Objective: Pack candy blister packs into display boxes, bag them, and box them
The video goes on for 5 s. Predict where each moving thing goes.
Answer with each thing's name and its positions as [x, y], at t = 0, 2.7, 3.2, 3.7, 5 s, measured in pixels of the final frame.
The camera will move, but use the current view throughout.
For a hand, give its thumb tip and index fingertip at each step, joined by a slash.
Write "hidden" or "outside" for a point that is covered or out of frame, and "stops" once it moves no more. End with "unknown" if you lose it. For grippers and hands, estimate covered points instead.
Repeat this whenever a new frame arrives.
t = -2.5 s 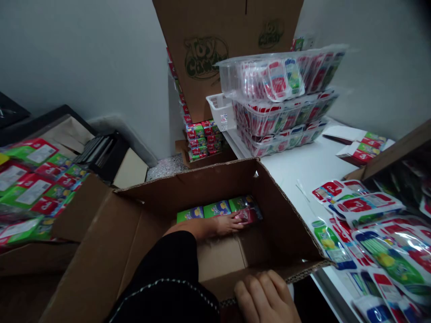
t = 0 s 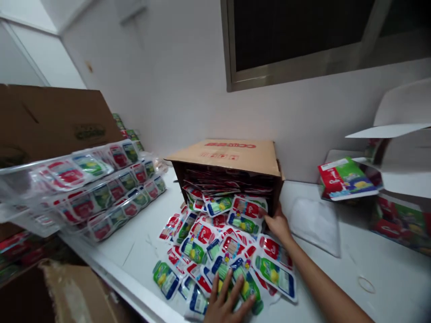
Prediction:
stack of red and green candy blister packs: hidden [203, 322] [203, 322] [203, 322] outside
left hand: [245, 307]/[255, 296] outside outside outside outside
right hand: [262, 210]/[274, 197] outside unknown

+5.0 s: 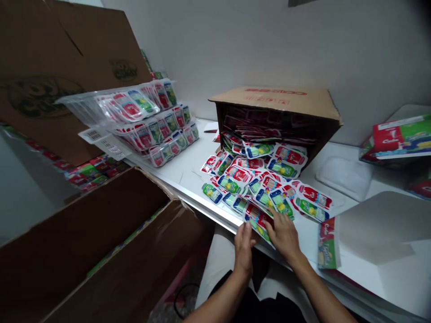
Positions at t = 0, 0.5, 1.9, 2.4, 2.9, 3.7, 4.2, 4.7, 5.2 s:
stack of red and green candy blister packs: [259, 223] [250, 221] [256, 225] [258, 225] [258, 229] [262, 226] [263, 223] [260, 227] [260, 226]
left hand: [252, 223]/[253, 217] [250, 224]/[249, 220] [251, 226]/[239, 208] [258, 227]/[258, 225] [259, 228]/[256, 228] [261, 227]/[261, 224] [258, 228]/[251, 213] [257, 229]/[254, 224] [256, 229]/[253, 221]
right hand: [266, 221]/[267, 209] [291, 192]/[292, 189] [279, 231]/[269, 218] [286, 218]/[275, 212] [294, 212]/[290, 201] [303, 207]/[301, 199] [288, 205]/[276, 205] [284, 215]/[278, 203] [264, 198]/[270, 183]

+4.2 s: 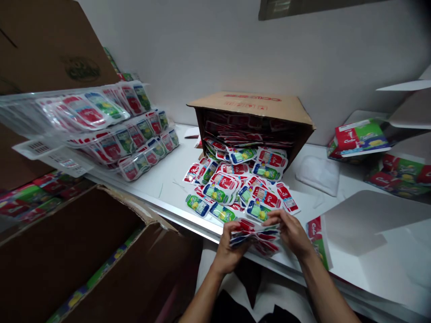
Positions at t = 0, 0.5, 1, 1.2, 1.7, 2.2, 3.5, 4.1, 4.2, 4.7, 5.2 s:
left hand: [250, 243]/[241, 226] [249, 244]/[245, 239] [248, 244]/[244, 235] [246, 244]/[241, 236] [249, 241]/[243, 227] [252, 240]/[248, 231] [254, 244]/[248, 230] [254, 244]/[250, 230] [254, 244]/[249, 230] [253, 247]/[241, 214] [251, 248]/[246, 230]
right hand: [277, 213]/[265, 213] [274, 222]/[266, 210] [252, 206]/[256, 190] [253, 207]/[252, 190] [273, 220]/[258, 224] [282, 211]/[281, 206] [279, 224]/[269, 221] [274, 204]/[276, 204] [276, 211]/[275, 213] [259, 204]/[265, 202] [271, 230]/[265, 229]

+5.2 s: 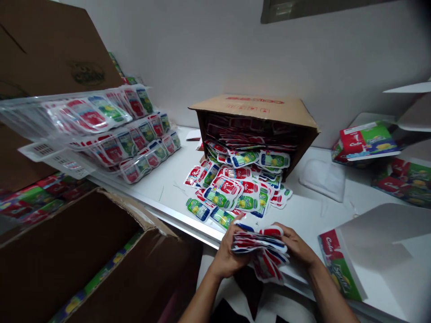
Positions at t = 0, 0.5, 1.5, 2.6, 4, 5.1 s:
stack of red and green candy blister packs: [261, 249] [262, 253] [262, 251] [263, 258] [258, 255] [256, 237]
left hand: [253, 256]/[248, 237] [254, 264]/[249, 243] [256, 264]/[250, 230] [257, 272]/[250, 236] [250, 270]/[247, 245] [250, 247]/[242, 219]
right hand: [274, 237]/[268, 236] [254, 201]/[260, 205] [249, 188]/[254, 194] [235, 194]/[242, 202] [237, 202]/[241, 209] [281, 210]/[258, 211]

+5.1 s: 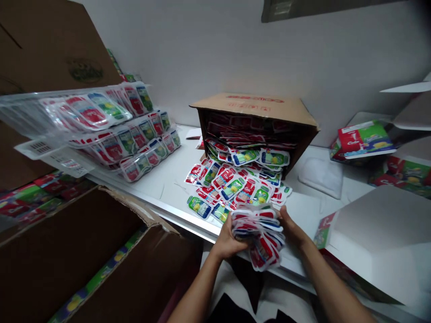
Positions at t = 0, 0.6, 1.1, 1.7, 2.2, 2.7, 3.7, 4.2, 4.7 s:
stack of red and green candy blister packs: [257, 232] [262, 218] [269, 223] [276, 230] [272, 223] [273, 228] [283, 222] [400, 240] [378, 239]
left hand: [252, 242]/[244, 215] [260, 227]/[244, 206] [264, 237]/[253, 210] [269, 251]/[268, 218] [264, 242]/[253, 201] [260, 240]/[252, 205] [283, 229]/[268, 202] [423, 236]/[386, 221] [381, 231]/[354, 209]
right hand: [282, 205]/[260, 207] [270, 240]/[285, 203] [269, 239]/[296, 208] [290, 264]/[267, 220] [279, 249]/[289, 206] [277, 246]/[287, 209] [291, 231]/[295, 211] [416, 235]/[397, 229] unknown

